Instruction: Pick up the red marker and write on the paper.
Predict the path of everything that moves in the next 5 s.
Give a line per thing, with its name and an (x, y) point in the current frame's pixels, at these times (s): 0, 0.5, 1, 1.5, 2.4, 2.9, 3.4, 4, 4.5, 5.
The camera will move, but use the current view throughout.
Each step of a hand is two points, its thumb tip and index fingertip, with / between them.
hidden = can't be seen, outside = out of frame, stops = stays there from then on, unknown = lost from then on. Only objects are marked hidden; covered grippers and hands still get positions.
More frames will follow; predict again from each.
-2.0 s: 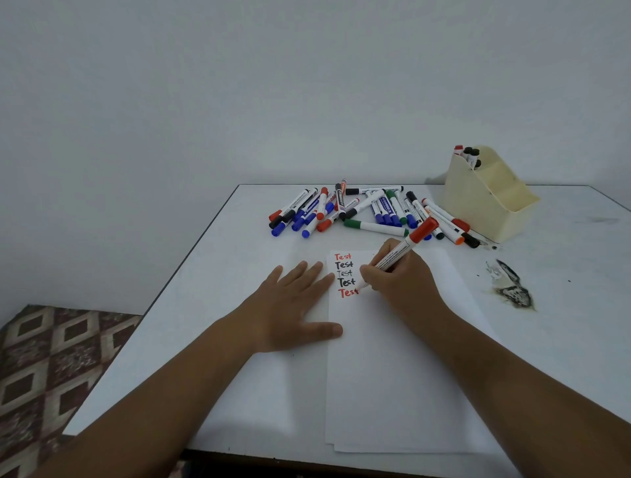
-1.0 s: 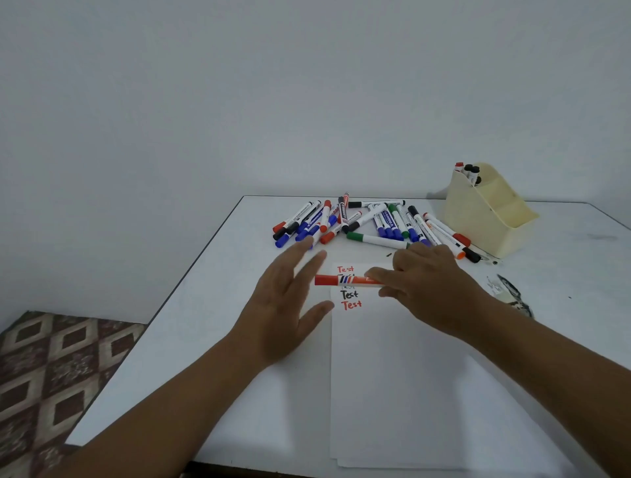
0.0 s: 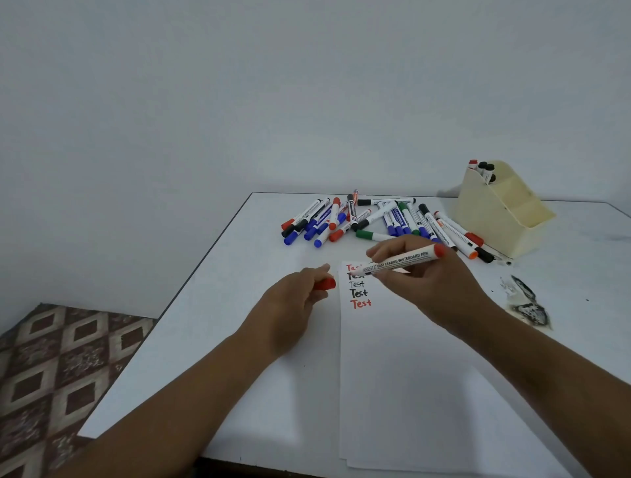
red marker: (399, 261) (375, 279) (360, 272) (497, 161) (498, 172) stops
red marker: (301, 215) (301, 215) (301, 215) (301, 215) (301, 215) (301, 215) (301, 215) (290, 215) (300, 215) (373, 237)
left hand: (318, 292)/(328, 270) (321, 296)/(331, 287) (341, 303)/(340, 283) (361, 327)/(358, 275) (361, 324)/(358, 278) (344, 281)/(329, 250) (276, 219)/(275, 231) (270, 221)/(262, 230) (276, 239)/(272, 247) (344, 258)/(349, 248)
right hand: (377, 272)/(375, 265) (357, 285)/(359, 275) (349, 282)/(348, 266) (498, 155)/(510, 117) (507, 171)/(506, 148) (382, 301)/(385, 258) (381, 302)/(384, 260) (382, 300)/(383, 260) (382, 300)/(384, 261) (375, 239)/(371, 230)

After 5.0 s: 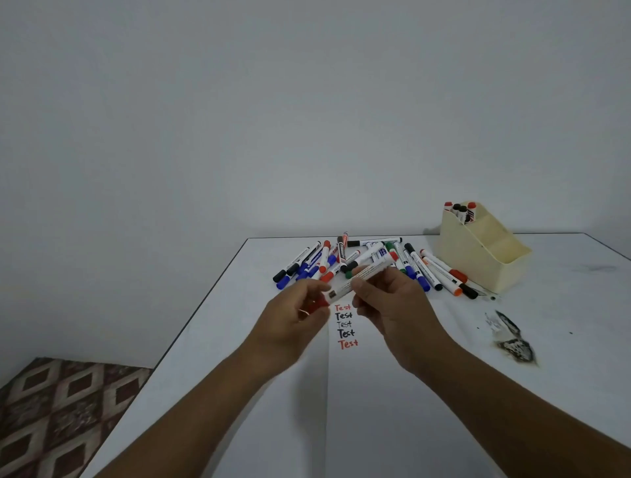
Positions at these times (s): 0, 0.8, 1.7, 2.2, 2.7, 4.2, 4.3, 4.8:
red marker: (353, 283) (368, 303) (359, 310) (356, 321) (354, 324) (384, 319) (382, 322) (387, 320)
left hand: (328, 303)/(332, 293) (326, 323)/(325, 298) (330, 330)/(331, 308) (323, 328)/(327, 319) (322, 328)/(326, 321) (343, 382)/(337, 324) stops
right hand: (355, 285)/(351, 276) (358, 306)/(363, 295) (373, 321)/(371, 301) (376, 341)/(362, 311) (360, 339)/(353, 316) (348, 335)/(360, 329) (346, 335)/(358, 331) (351, 334)/(364, 332)

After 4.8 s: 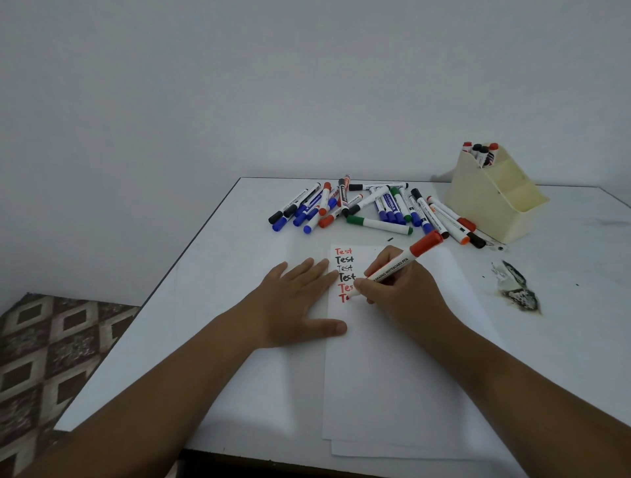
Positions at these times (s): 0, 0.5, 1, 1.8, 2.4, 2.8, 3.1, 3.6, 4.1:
red marker: (396, 263) (401, 259) (406, 257) (377, 227) (351, 274) (394, 244) (378, 257) (358, 272) (362, 257)
left hand: (343, 325)/(338, 267) (343, 324)/(337, 268) (344, 325)/(337, 268) (341, 306)/(316, 236) (327, 281)/(331, 258) (313, 276)/(318, 236) (316, 282)/(320, 240) (313, 276)/(319, 266) (333, 285)/(317, 250)
right hand: (354, 278)/(368, 276) (359, 276)/(373, 275) (365, 273)/(378, 273) (391, 249)/(387, 233) (369, 287)/(363, 269) (378, 254)/(382, 247) (365, 265)/(366, 254) (344, 279)/(348, 266) (354, 267)/(354, 253)

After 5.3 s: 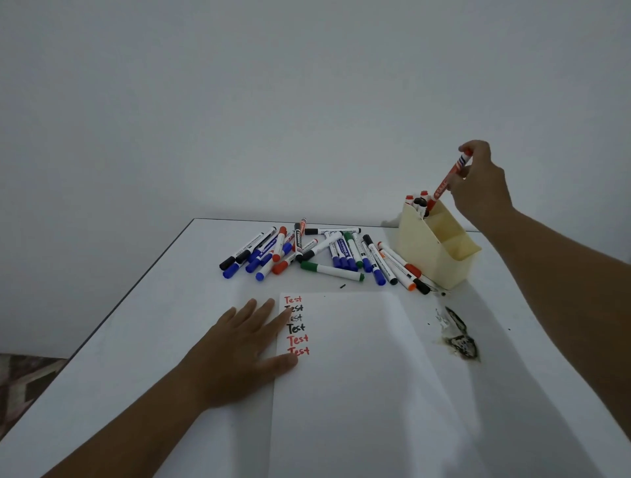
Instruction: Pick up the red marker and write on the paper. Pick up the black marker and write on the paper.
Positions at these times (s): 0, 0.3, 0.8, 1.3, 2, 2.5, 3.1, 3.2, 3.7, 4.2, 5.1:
red marker: (447, 181) (435, 201) (440, 204) stops
black marker: (242, 250) (242, 250) (242, 250) (242, 250) (214, 251) (306, 273) (335, 282) (334, 285) (322, 311) (310, 325) (322, 342)
left hand: (293, 356)/(292, 306) (294, 356)/(291, 306) (297, 351)/(285, 304) (221, 254)/(223, 255) (187, 265)/(194, 264) (254, 295)/(260, 281) (311, 299)/(313, 281) (313, 308)/(308, 269) (280, 332)/(286, 287) (271, 346)/(289, 291) (285, 389)/(276, 305)
right hand: (456, 173)/(462, 152) (444, 206)/(437, 191) (331, 310)/(332, 264) (307, 362)/(309, 305) (306, 360)/(309, 305) (318, 282)/(315, 271) (332, 276)/(323, 283) (333, 278)/(325, 280) (315, 329)/(320, 311) (314, 345)/(315, 319) (313, 346)/(317, 333)

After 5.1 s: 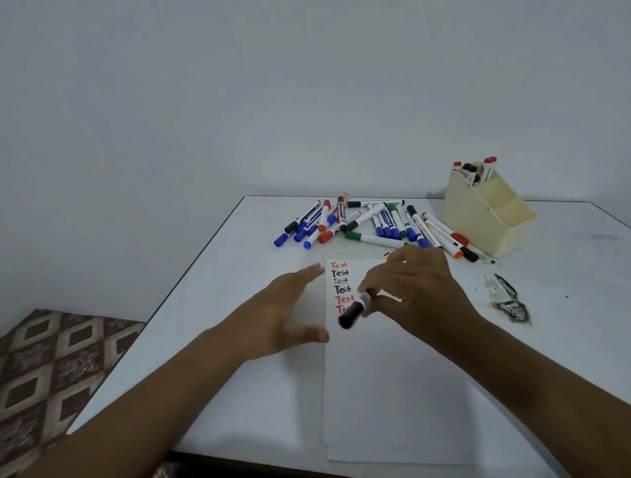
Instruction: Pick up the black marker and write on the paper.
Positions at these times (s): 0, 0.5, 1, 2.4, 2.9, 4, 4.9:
black marker: (369, 298) (404, 269) (385, 282) (396, 281) (397, 279) (350, 290) (365, 258)
left hand: (337, 334)/(325, 265) (333, 345)/(334, 292) (332, 344)/(334, 291) (332, 345)/(334, 292) (333, 345)/(333, 292) (321, 304)/(312, 259) (301, 300)/(310, 268)
right hand: (360, 301)/(364, 290) (362, 282)/(374, 268) (349, 298)/(357, 297) (361, 300)/(367, 302) (366, 300)/(371, 301) (369, 297)/(365, 281) (353, 272)/(356, 255)

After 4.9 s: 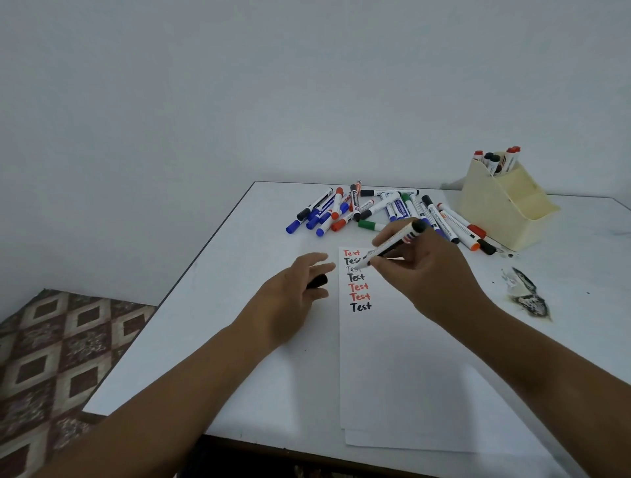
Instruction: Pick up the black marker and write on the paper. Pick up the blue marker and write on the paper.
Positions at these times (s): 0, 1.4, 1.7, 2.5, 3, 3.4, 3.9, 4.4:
black marker: (388, 244) (358, 277) (404, 232) (548, 108) (510, 158) stops
blue marker: (307, 214) (307, 214) (307, 214) (307, 214) (307, 214) (307, 214) (307, 214) (292, 215)
left hand: (316, 286)/(326, 254) (329, 292)/(331, 258) (353, 303)/(331, 252) (372, 271)/(362, 241) (373, 271)/(364, 241) (374, 271)/(363, 240) (297, 219)/(286, 212) (275, 229)/(276, 232)
right hand: (373, 259)/(376, 243) (342, 287)/(349, 274) (398, 231)/(428, 187) (551, 108)/(570, 68) (517, 149)/(511, 141) (409, 230)/(408, 190) (370, 313)/(373, 263) (370, 310)/(373, 262)

